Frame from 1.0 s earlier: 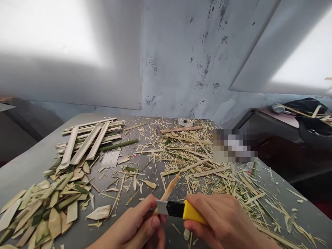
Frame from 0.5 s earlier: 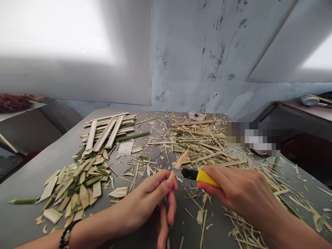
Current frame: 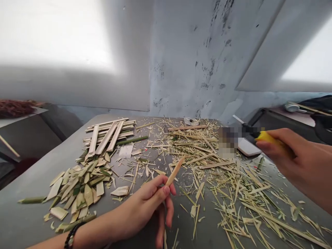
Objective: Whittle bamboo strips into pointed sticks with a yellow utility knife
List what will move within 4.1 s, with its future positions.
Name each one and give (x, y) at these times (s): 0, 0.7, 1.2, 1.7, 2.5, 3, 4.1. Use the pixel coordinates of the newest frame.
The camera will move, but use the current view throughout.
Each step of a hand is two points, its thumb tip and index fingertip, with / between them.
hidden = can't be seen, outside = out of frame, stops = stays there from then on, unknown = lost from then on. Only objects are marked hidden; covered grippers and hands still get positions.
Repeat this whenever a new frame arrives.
yellow utility knife: (264, 138) (195, 182) (230, 134) (217, 153) (194, 183) (281, 116) (244, 140)
narrow green-backed bamboo strip: (171, 179) (173, 177) (175, 186) (171, 179) (171, 180) (171, 180) (176, 180)
right hand: (268, 159)/(257, 154) (192, 192)/(198, 189) (230, 154)/(231, 159) unknown

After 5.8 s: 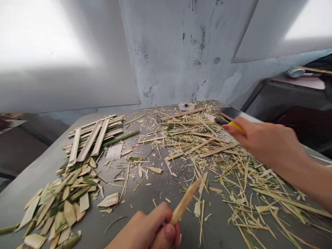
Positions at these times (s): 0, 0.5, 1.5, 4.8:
yellow utility knife: (233, 125) (218, 147) (213, 159) (213, 159)
narrow green-backed bamboo strip: (164, 184) (161, 181) (180, 193) (174, 176)
right hand: (225, 134)/(238, 139) (217, 153)/(216, 144) (201, 196)/(182, 175) unknown

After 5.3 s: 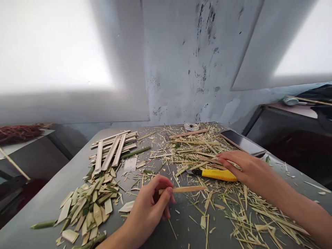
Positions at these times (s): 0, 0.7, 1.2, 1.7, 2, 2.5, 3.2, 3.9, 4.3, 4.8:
yellow utility knife: (214, 174) (214, 174) (214, 174) (214, 174) (219, 177) (218, 176) (232, 154) (196, 209) (198, 212) (201, 199)
narrow green-backed bamboo strip: (182, 190) (184, 194) (169, 173) (166, 172) stops
wide pale pointed bamboo strip: hidden hidden (249, 136) (140, 234) (132, 236) (171, 205) (158, 203) (171, 201) (173, 201) (176, 202)
left hand: (173, 186)/(173, 192) (175, 196)/(176, 200) (163, 182)/(165, 181) (157, 225)/(160, 205) (131, 239)/(139, 233) (171, 206)/(181, 215) (160, 197)/(170, 208) (167, 198)/(175, 222) unknown
right hand: (223, 163)/(218, 162) (217, 140)/(221, 140) (264, 97)/(261, 101) unknown

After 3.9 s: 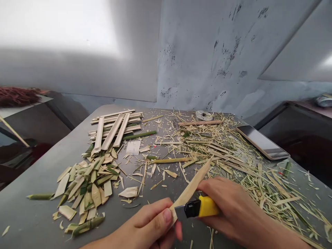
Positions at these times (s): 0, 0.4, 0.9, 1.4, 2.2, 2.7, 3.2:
yellow utility knife: (204, 207) (209, 216) (214, 201) (290, 152) (277, 143) (201, 189) (277, 108)
wide pale pointed bamboo strip: (181, 201) (183, 200) (185, 200) (184, 201) (181, 203) (173, 195) outside
right hand: (201, 209)/(197, 197) (204, 205)/(204, 211) (210, 184)/(208, 190) (274, 152)/(268, 158) (262, 146)/(263, 152) (205, 178)/(202, 183) (267, 111)/(266, 120)

